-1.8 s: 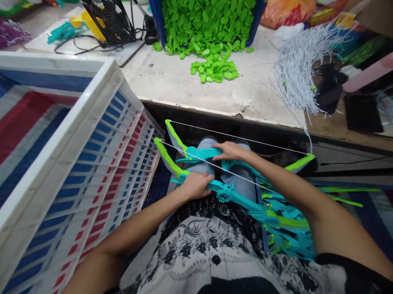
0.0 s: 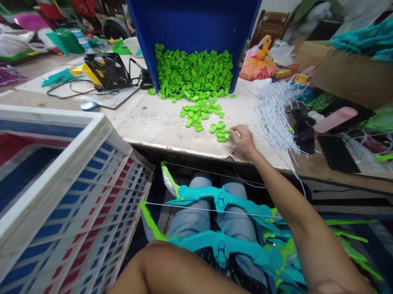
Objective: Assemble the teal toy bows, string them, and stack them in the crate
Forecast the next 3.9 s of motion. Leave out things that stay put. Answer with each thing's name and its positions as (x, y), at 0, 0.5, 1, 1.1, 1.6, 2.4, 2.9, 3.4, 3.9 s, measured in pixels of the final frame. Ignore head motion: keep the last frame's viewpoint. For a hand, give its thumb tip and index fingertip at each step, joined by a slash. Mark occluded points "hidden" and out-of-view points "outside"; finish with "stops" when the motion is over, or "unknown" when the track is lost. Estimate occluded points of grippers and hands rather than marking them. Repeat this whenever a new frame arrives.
small green plastic cap: (236, 133) (250, 148) (223, 201) stops
small green plastic cap: hidden (232, 135) (232, 135) (232, 135) (232, 135) (237, 145) (225, 253) stops
right hand: (233, 132)/(229, 133) (246, 148)/(247, 144) (225, 205)/(220, 199) (223, 207)/(218, 201) (221, 203)/(225, 189) (235, 152)/(233, 145) (228, 266)/(222, 255) (223, 257)/(226, 236) (218, 254)/(224, 227)

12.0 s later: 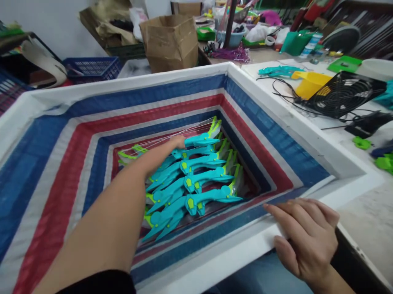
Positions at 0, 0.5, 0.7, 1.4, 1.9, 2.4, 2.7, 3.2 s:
teal toy bow: hidden hidden hidden (180, 139) (172, 142) (176, 145) (178, 144) (180, 146)

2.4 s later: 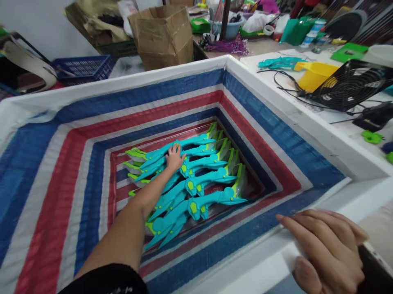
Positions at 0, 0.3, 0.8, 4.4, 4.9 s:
left hand: (185, 152)/(179, 144) (188, 154)/(181, 146) (195, 156)/(185, 148) unknown
right hand: (300, 256)/(278, 218) (305, 257)/(280, 221) (306, 257)/(282, 221) outside outside

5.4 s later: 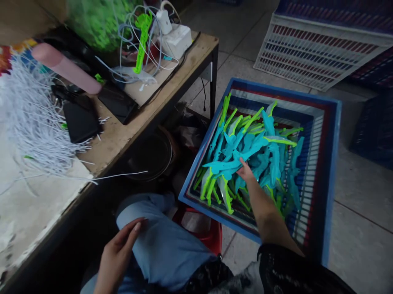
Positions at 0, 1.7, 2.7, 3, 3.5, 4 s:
teal toy bow: hidden outside (77, 291) (78, 290) (77, 284) (80, 282)
small green plastic cap: hidden hidden hidden outside (16, 239) outside
left hand: (142, 227)/(143, 222) outside outside outside/(64, 279) outside/(68, 270) (58, 291)/(80, 263)

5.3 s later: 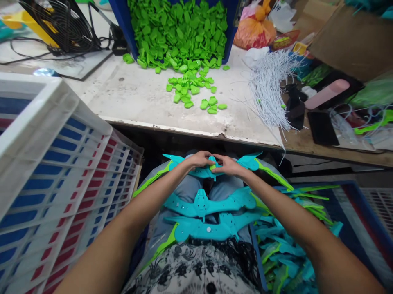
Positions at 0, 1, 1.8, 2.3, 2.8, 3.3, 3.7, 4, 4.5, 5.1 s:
small green plastic cap: (222, 106) (234, 114) (220, 168) (220, 168) (219, 167) (219, 167) (217, 168) stops
left hand: (215, 163)/(215, 159) (217, 172)/(216, 164) (225, 157)/(213, 163) (225, 155)/(212, 161) (224, 161)/(216, 165) (223, 162)/(217, 164) (225, 156)/(214, 162) (225, 159)/(217, 165) (222, 165)/(215, 164) (222, 168)/(216, 164)
right hand: (212, 171)/(212, 154) (230, 117)/(228, 114) (220, 174)/(218, 167) (220, 162)/(223, 167) (220, 163)/(222, 167) (218, 172)/(220, 163) (218, 174)/(216, 166) (218, 173)/(216, 166) (218, 169)/(224, 157) (216, 169)/(221, 158)

